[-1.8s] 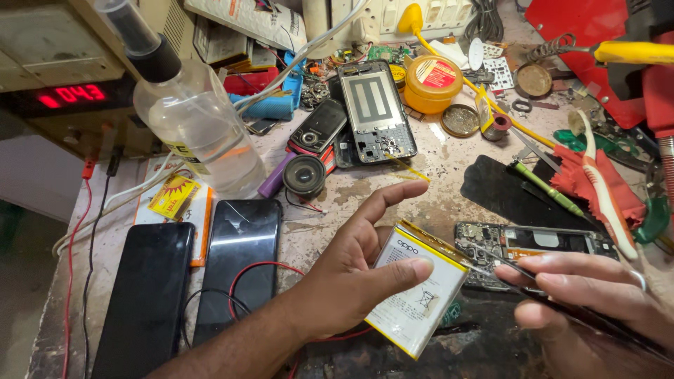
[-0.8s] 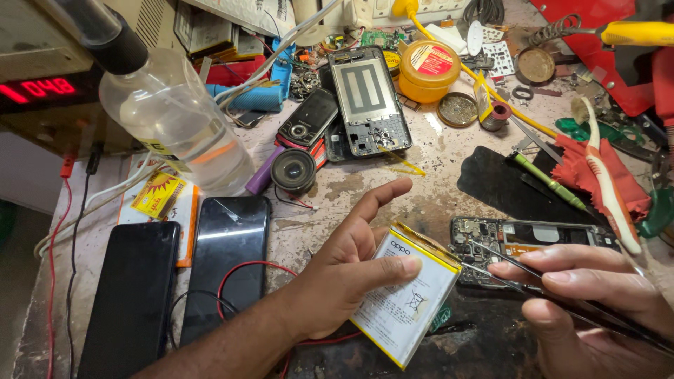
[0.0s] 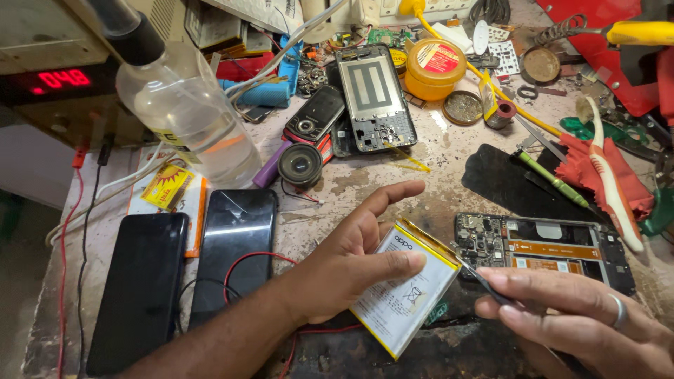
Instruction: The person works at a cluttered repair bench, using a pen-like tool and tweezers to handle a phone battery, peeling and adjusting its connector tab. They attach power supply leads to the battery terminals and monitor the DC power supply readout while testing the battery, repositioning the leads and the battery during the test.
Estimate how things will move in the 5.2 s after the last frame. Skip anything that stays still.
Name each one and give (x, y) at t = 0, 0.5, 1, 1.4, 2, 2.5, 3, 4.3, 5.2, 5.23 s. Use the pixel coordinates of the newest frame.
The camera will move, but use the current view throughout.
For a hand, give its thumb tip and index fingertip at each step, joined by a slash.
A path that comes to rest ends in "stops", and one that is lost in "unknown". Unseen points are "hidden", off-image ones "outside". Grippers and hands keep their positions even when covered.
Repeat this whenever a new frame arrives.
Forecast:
white Oppo phone battery with yellow edges: (405, 291) (399, 294) (406, 296) (409, 278) (406, 266) (404, 267) (401, 269) (409, 269) stops
black metal tweezers: (521, 313) (558, 338) (577, 291) (565, 279) (496, 178) (486, 187) stops
left hand: (419, 263)/(425, 192) (422, 268)/(437, 237) (432, 276)/(438, 227) (422, 263)/(426, 214) (421, 251)/(419, 219) (417, 251)/(423, 211) (415, 251)/(427, 215) (424, 256)/(432, 235) (417, 238)/(425, 245) (418, 238)/(425, 247)
right hand: (516, 330)/(510, 307) (527, 338)/(503, 304) (486, 268)/(519, 260) (520, 261)/(504, 264) (509, 189)/(530, 162) (449, 247)/(447, 229) (442, 229)/(445, 225) (444, 223)/(450, 216) (439, 224)/(436, 236) (441, 226)/(437, 238)

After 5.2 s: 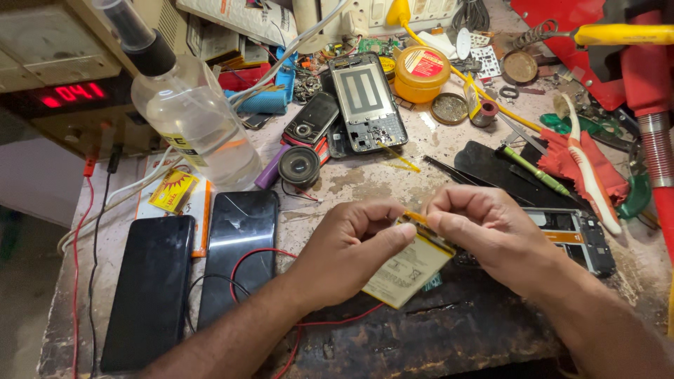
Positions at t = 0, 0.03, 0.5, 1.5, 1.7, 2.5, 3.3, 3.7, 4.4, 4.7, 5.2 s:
white Oppo phone battery with yellow edges: (406, 263) (408, 265) (400, 264) (402, 272) (410, 263) (411, 244) (418, 251) (421, 250) (396, 220) stops
left hand: (410, 230)/(419, 237) (411, 230)/(419, 239) (399, 211)/(401, 236) (404, 239)/(387, 187) (418, 255)/(394, 188) (421, 289)/(426, 202) (420, 281)/(442, 206) (413, 257)/(429, 211) (416, 264)/(405, 174) (429, 266)/(406, 174) (431, 274)/(408, 176)
right hand: (432, 218)/(429, 230) (433, 220)/(430, 232) (449, 211)/(426, 224) (440, 213)/(424, 201) (427, 228)/(423, 209) (452, 210)/(451, 189) (455, 217)/(449, 195) (457, 215)/(454, 188) (447, 224)/(442, 192) (445, 226)/(441, 214) (444, 230)/(446, 217)

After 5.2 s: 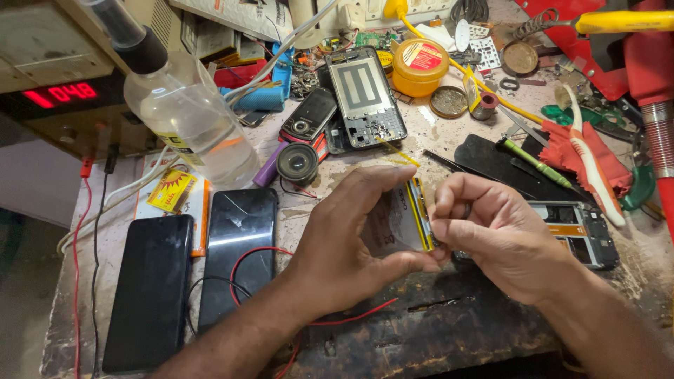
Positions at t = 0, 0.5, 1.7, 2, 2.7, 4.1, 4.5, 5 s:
white Oppo phone battery with yellow edges: (398, 219) (401, 218) (402, 233) (392, 227) stops
black power supply lead: (212, 277) (212, 277) (212, 277) (212, 277) (268, 306) (233, 267) (237, 254) (235, 251)
left hand: (432, 269)/(408, 171) (424, 265)/(408, 170) (413, 277)/(416, 189) (410, 263)/(401, 184) (351, 173)/(351, 158) (403, 231)/(402, 218) (386, 202)/(386, 194) (383, 206)/(389, 207)
right hand: (445, 225)/(446, 212) (448, 229)/(445, 191) (434, 209)/(431, 176) (427, 200)/(422, 179) (387, 306)/(382, 267) (435, 243)/(430, 226) (449, 237)/(449, 223) (441, 240)/(441, 226)

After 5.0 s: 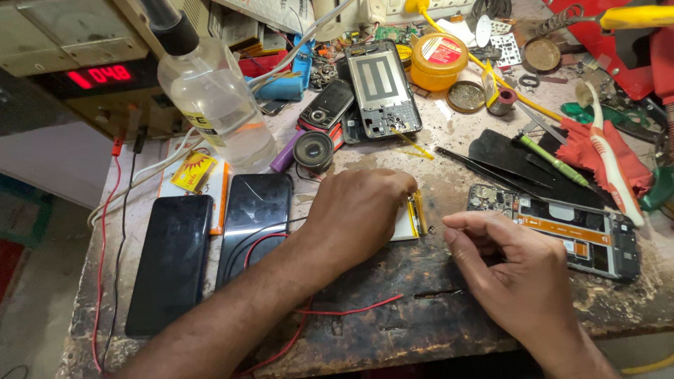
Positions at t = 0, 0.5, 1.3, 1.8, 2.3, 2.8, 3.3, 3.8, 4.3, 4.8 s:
red power supply lead: (312, 312) (312, 312) (336, 291) (361, 283) (361, 282) (367, 275) (367, 268) (360, 279) (358, 306) (355, 295)
black power supply lead: (250, 235) (255, 230) (261, 223) (265, 223) (265, 224) (269, 222) (266, 222) (266, 232) (273, 241) (269, 241)
left hand: (395, 198)/(400, 200) (396, 196)/(397, 198) (398, 193)/(401, 192) (402, 194)/(402, 195) (401, 196)/(402, 196) (399, 197)/(403, 193) (400, 196)/(405, 192) (400, 191)/(412, 180) (416, 183)/(423, 175) (415, 184)/(421, 175)
right hand: (452, 234)/(452, 221) (434, 264)/(431, 249) (462, 242)/(457, 225) (445, 213)/(438, 202) (442, 219)/(437, 208) (436, 223)/(431, 211) (435, 221)/(426, 207) (437, 219)/(435, 204) (446, 204)/(449, 192) (447, 206)/(448, 194)

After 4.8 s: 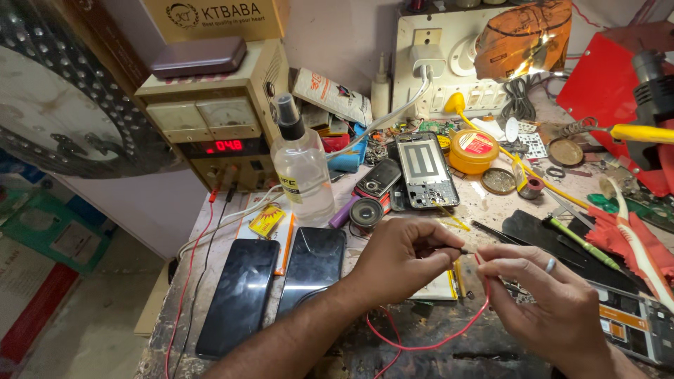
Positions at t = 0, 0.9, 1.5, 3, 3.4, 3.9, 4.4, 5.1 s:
red power supply lead: (400, 346) (402, 340) (389, 322) (367, 300) stops
left hand: (453, 255)/(458, 247) (466, 269)/(471, 258) (456, 263)/(452, 250) (238, 191)/(226, 187) (237, 190)/(227, 188) (239, 191)/(227, 188) (237, 189)/(227, 190) (242, 190)/(228, 191)
right hand: (484, 279)/(484, 267) (490, 271)/(494, 257) (491, 273)/(489, 259) (481, 276)/(482, 265) (482, 278)/(482, 265) (485, 276)/(488, 259) (492, 274)/(495, 257) (491, 273)/(491, 254)

